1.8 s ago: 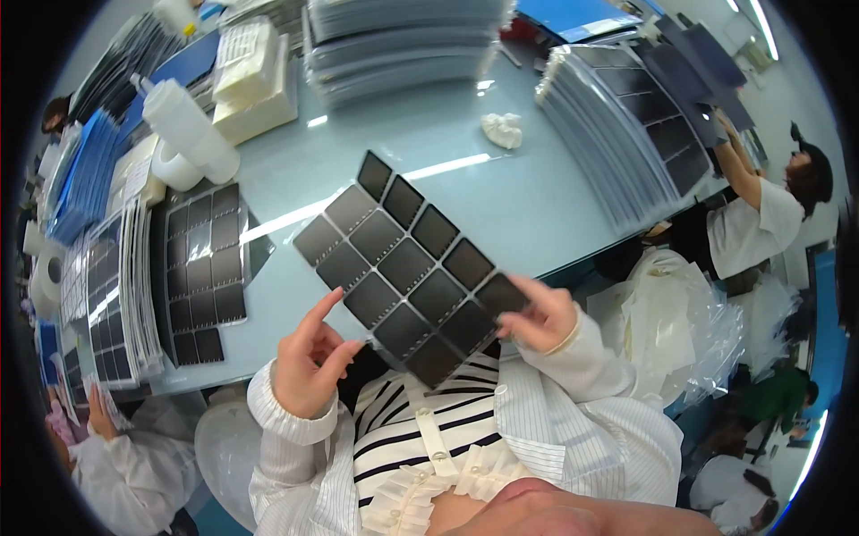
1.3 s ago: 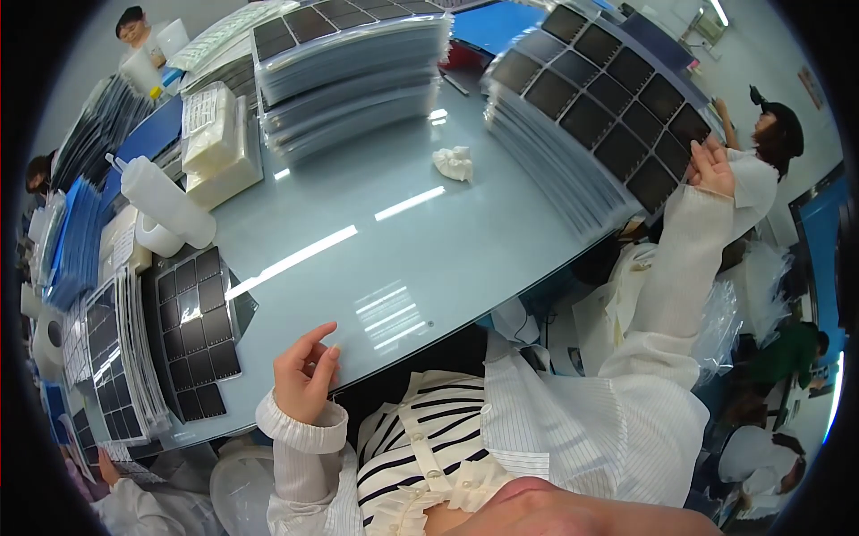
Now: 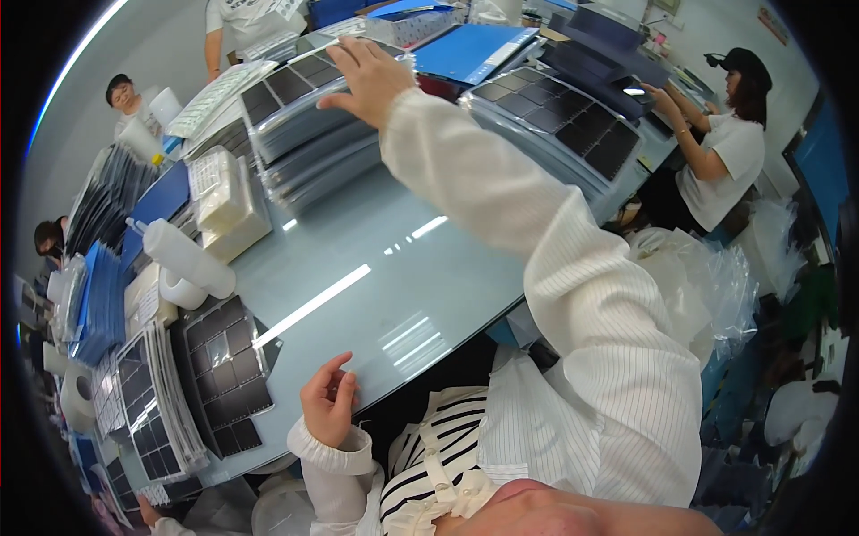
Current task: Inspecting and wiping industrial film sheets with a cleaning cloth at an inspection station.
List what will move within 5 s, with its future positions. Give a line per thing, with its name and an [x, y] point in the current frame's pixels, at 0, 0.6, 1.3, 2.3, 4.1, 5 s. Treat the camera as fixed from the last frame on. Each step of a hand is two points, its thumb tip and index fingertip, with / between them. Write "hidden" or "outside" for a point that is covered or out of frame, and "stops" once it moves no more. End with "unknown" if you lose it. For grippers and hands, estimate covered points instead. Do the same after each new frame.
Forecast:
clear film sheet with black panels: [311, 74] [303, 129] [377, 355] [404, 380] [408, 376] [381, 391]
left hand: [350, 376]/[347, 357] [336, 370]/[353, 355] [319, 375]/[315, 349] [339, 416]/[329, 421] [342, 416]/[328, 418] [314, 423]/[305, 421]
right hand: [324, 95]/[334, 52] [336, 131]/[318, 124] [432, 288]/[423, 250] [471, 322]/[485, 326] [470, 317]/[489, 312] [458, 328]/[466, 335]

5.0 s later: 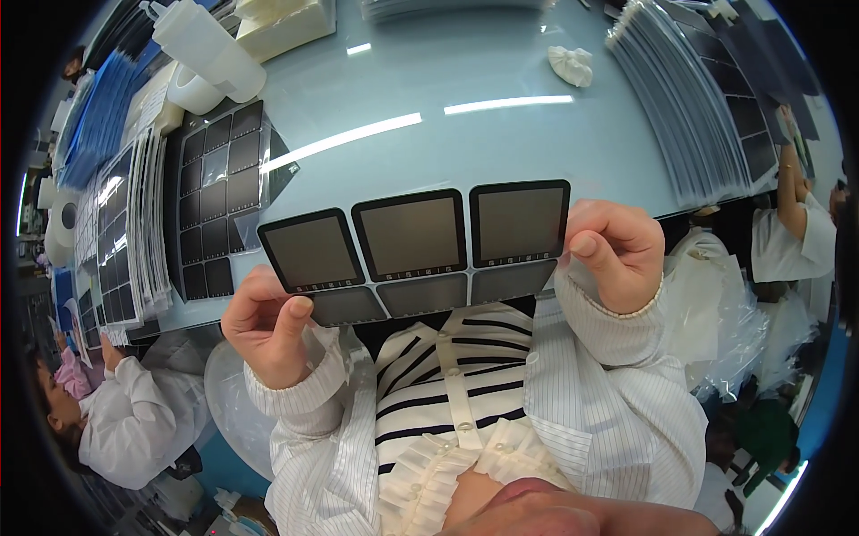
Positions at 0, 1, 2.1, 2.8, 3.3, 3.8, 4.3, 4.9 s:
clear film sheet with black panels: [420, 281] [440, 269] [475, 257] [484, 269] [476, 290] [459, 312] [460, 311] [452, 315]
left hand: [307, 299]/[294, 291] [322, 292]/[329, 307] [338, 309]/[360, 295] [359, 319]/[380, 294] [368, 314]/[379, 268] [349, 344]/[345, 295] [343, 334]/[333, 271] [332, 322]/[324, 243]
right hand: [579, 244]/[565, 252] [589, 160]/[579, 157] [623, 169]/[610, 151] [623, 178]/[612, 165] [585, 233]/[572, 170] [476, 319]/[614, 204] [522, 303]/[633, 209] [589, 224]/[578, 217]

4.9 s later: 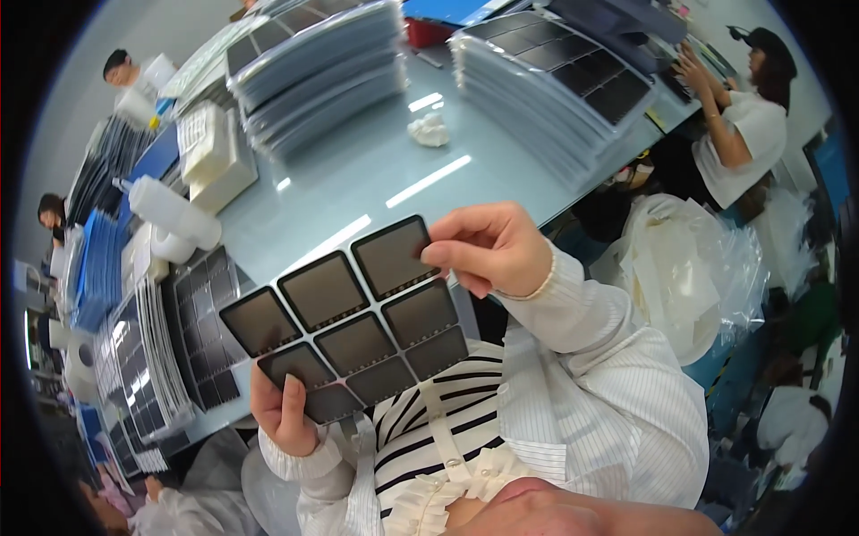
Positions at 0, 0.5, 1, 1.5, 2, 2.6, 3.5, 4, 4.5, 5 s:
clear film sheet with black panels: [361, 355] [394, 327] [391, 337] [422, 308] [398, 298] [345, 316] [300, 326] [287, 318] [298, 290] [336, 277]
left hand: [292, 383]/[276, 333] [310, 393]/[277, 343] [321, 402]/[283, 359] [345, 382]/[314, 330] [337, 382]/[306, 331] [291, 385]/[259, 348] [252, 388]/[223, 355] [243, 387]/[220, 351] [271, 388]/[243, 353] [303, 387]/[272, 350]
right hand: [431, 254]/[422, 252] [473, 201]/[454, 193] [478, 203]/[455, 192] [516, 184]/[499, 174] [483, 136]/[461, 129] [418, 136]/[394, 135] [344, 146]/[327, 156] [362, 120]/[334, 141] [354, 62]/[336, 84] [413, 46]/[398, 66]

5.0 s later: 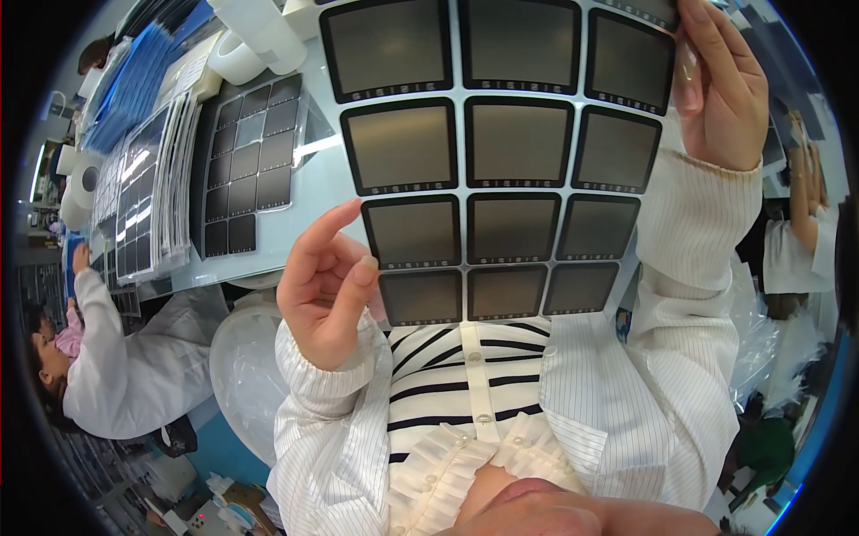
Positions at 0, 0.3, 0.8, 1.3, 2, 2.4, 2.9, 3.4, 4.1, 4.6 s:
clear film sheet with black panels: [518, 142] [542, 135] [562, 44] [530, 20] [455, 19] [472, 24] [477, 86] [485, 153] [481, 183] [477, 194]
left hand: [364, 263]/[344, 202] [382, 260]/[367, 195] [378, 236]/[358, 157] [355, 224]/[329, 154] [295, 239]/[266, 175] [302, 242]/[273, 176] [323, 250]/[317, 187] [363, 273]/[362, 216] [370, 298]/[364, 236] [366, 308]/[361, 245]

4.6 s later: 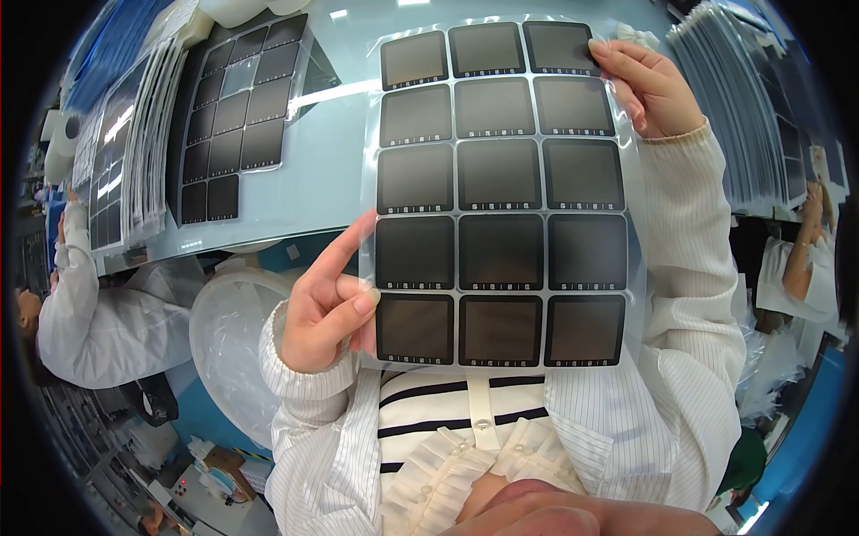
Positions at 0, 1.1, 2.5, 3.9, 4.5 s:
clear film sheet with black panels: [499, 174] [485, 197] [456, 80] stops
crumpled white cleaning cloth: [636, 39] [636, 39] [621, 32] [435, 196] [422, 138]
left hand: [365, 296]/[361, 219] [364, 311]/[369, 230] [349, 186]/[364, 125] [348, 191]/[356, 129] [352, 186]/[352, 127]
right hand: [608, 45]/[586, 52] [602, 64]/[595, 84] [620, 39]/[630, 23] [458, 201]/[450, 191] [442, 149]/[447, 132]

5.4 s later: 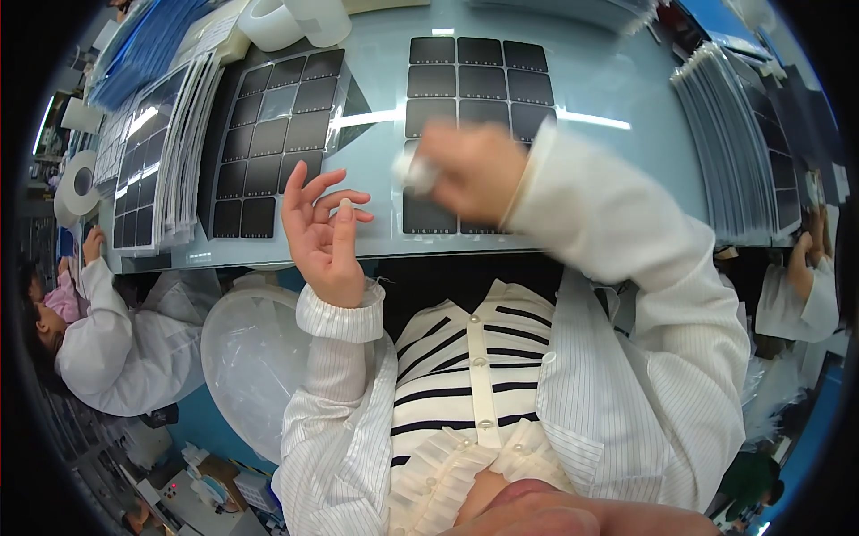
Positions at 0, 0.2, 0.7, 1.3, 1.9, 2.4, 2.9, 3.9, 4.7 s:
crumpled white cleaning cloth: [415, 169] [467, 86] [395, 191] [408, 203] [506, 95] [481, 191] [531, 176] [561, 168] [552, 124]
left hand: [346, 202]/[303, 162] [346, 203]/[307, 161] [344, 203]/[305, 164] [347, 202]/[316, 163] [354, 201]/[330, 161] [356, 200]/[341, 164] [351, 201]/[340, 170] [364, 200]/[372, 189] [379, 205]/[387, 175]
right hand: [446, 152]/[444, 134] [454, 113]/[461, 91] [417, 170]/[426, 149] [435, 190]/[435, 169] [497, 117]/[507, 103] [507, 190]/[510, 171] [535, 202]/[539, 180] [569, 192]/[561, 171] [561, 149]/[556, 124]

